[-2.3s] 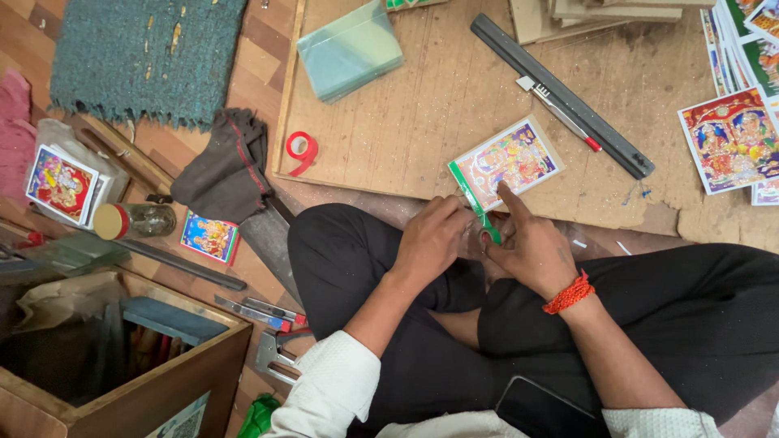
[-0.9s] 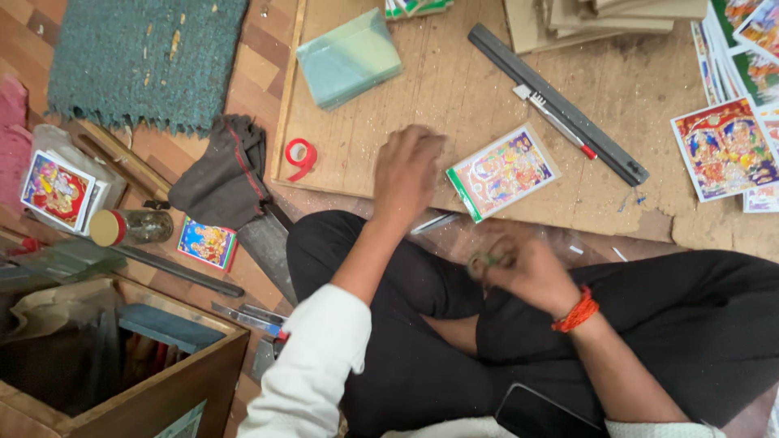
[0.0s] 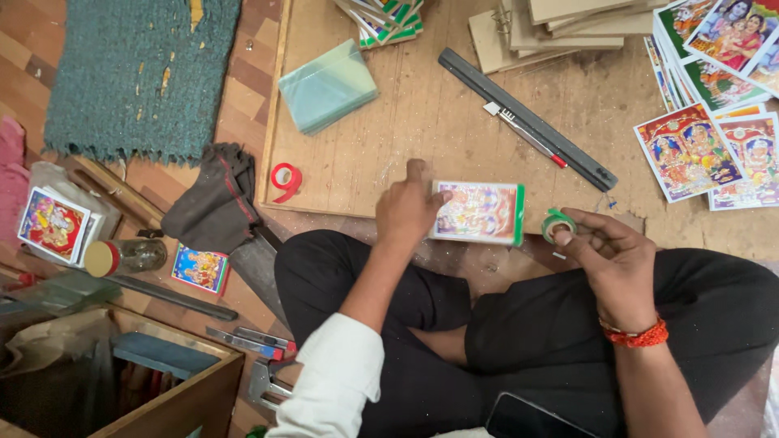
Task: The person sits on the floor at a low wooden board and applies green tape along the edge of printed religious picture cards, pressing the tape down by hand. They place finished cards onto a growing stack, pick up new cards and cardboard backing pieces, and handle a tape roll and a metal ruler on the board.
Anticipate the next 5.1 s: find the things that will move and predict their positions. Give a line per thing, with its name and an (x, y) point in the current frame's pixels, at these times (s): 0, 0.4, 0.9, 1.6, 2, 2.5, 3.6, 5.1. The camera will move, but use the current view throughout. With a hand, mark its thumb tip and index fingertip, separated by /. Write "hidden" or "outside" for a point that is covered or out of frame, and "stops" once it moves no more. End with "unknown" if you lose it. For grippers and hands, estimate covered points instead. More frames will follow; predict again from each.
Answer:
picture card with backing and green tape: (476, 213) (490, 179) (490, 179) (489, 181) (490, 181) (488, 181) (491, 183) (495, 171)
green tape roll: (559, 227) (536, 229) (505, 256) (502, 254) (500, 253) (498, 254) (499, 250) (556, 214)
left hand: (448, 195)/(420, 166) (495, 235)/(493, 220) (469, 230)/(467, 231) (437, 194)/(431, 193) (437, 195)/(431, 194) (443, 195)/(426, 171) (392, 172)/(390, 167) (484, 219)/(482, 167)
right hand: (563, 236)/(565, 213) (535, 243)/(541, 222) (495, 262)/(496, 245) (492, 259)/(484, 238) (492, 260)/(484, 237) (492, 260)/(483, 238) (498, 263)/(494, 230) (560, 222)/(598, 182)

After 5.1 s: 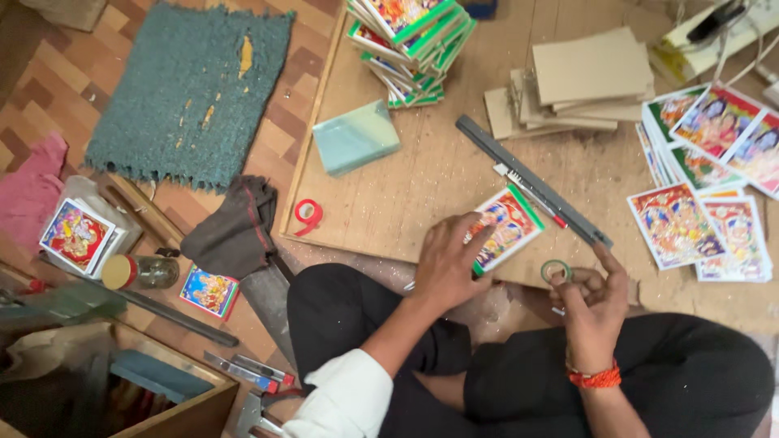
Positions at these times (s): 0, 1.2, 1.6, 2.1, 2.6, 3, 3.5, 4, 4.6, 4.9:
picture card with backing and green tape: (503, 227) outside stops
red religious picture print: (676, 225) (676, 225) (664, 229) (589, 223) (542, 219) (491, 235) (477, 228) stops
cardboard backing piece: (589, 67) (587, 88) (504, 237) (483, 240) (488, 244) (439, 232) stops
left hand: (490, 271)/(491, 223) (546, 131)/(527, 84) (477, 272)/(458, 232) (486, 255)/(467, 249) (464, 237)/(462, 212) (431, 236)/(424, 211) (446, 238)/(436, 206) stops
right hand: (560, 280)/(594, 247) (631, 251)/(648, 225) (717, 246)/(731, 210) (632, 254)/(635, 241) (581, 270)/(583, 228) (507, 221)/(516, 193) (512, 222)/(522, 208) (508, 216)/(521, 210) stops

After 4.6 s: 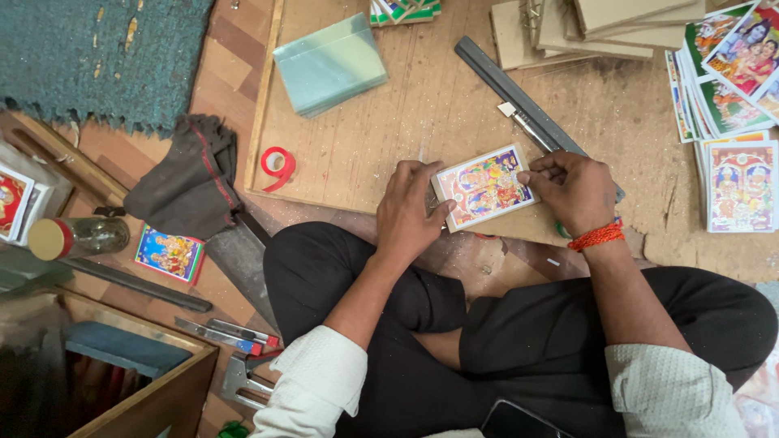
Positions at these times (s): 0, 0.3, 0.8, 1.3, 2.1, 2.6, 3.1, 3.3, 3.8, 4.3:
green tape roll: (562, 229) (562, 229) (579, 223) (469, 246) (470, 275) (463, 258) (462, 260) (462, 260) (463, 260) (472, 267)
left hand: (452, 205)/(438, 163) (453, 204)/(438, 163) (430, 206)/(427, 165) (463, 266)/(466, 249) (429, 214)/(414, 216) (430, 184)/(426, 182) (429, 183)/(425, 179) (430, 184)/(424, 180) (440, 200)/(429, 152) (382, 173)/(374, 149)
right hand: (521, 178)/(538, 168) (522, 178)/(537, 168) (576, 235)/(580, 213) (482, 268)/(492, 251) (463, 286)/(466, 272) (456, 268)/(456, 241) (453, 267)/(455, 239) (453, 268)/(455, 239) (458, 272)/(455, 240) (468, 279)/(464, 248)

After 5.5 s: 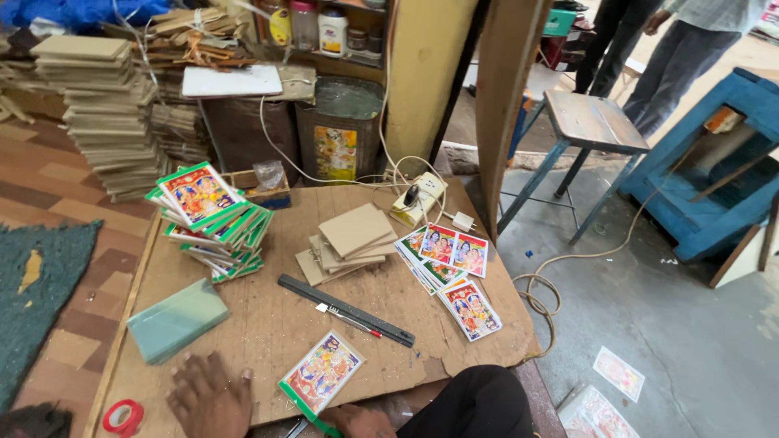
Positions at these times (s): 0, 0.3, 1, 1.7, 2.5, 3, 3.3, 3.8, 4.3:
green tape roll: (330, 430) (324, 427) (348, 422) (347, 426) (330, 413) stops
left hand: (253, 365)/(211, 343) (244, 362)/(190, 348) (245, 404)/(246, 368) (223, 423)/(231, 386) outside outside outside outside outside
right hand: (329, 425)/(313, 405) (326, 426)/(316, 407) (324, 437)/(321, 409) (313, 437)/(310, 410) outside outside outside (352, 299)/(334, 287) (351, 288)/(336, 279)

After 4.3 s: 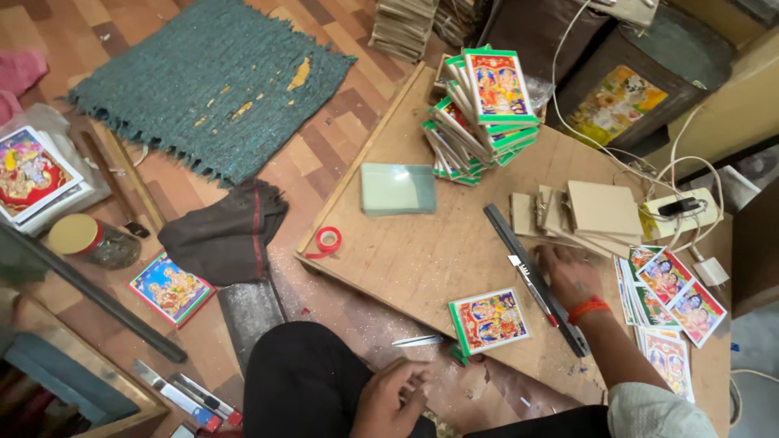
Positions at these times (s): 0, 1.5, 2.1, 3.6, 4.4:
green tape roll: (460, 354) (454, 372) (462, 376) (487, 398) (489, 381)
red religious picture print: (489, 320) (487, 330) (489, 331) (505, 324) (506, 333)
left hand: (423, 390)/(427, 369) (453, 378)/(474, 367) (448, 380)/(471, 370) (490, 316)/(501, 285) (484, 404)/(482, 383)
right hand: (549, 272)/(538, 253) (460, 380)/(497, 339) (465, 399)/(491, 334) (496, 406)/(494, 368) (496, 394)/(499, 376)

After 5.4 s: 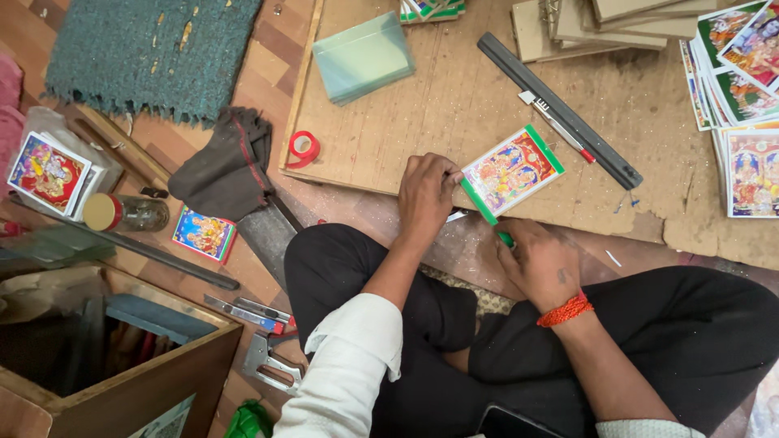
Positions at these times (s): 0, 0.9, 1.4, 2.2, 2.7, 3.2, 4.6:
green tape roll: (505, 240) (492, 228) (493, 228) (494, 227) (494, 227) (497, 230) (504, 240)
left hand: (459, 177)/(454, 175) (449, 177)/(447, 150) (462, 218)/(450, 173) (478, 193)/(459, 147) (488, 212)/(475, 170) (411, 157)/(407, 136) (472, 240)/(481, 230)
right hand: (498, 242)/(501, 229) (507, 246)/(502, 224) (492, 218)/(515, 156) (510, 237)/(508, 162) (505, 237)/(516, 197) (485, 233)/(512, 192) (499, 242)/(513, 192)

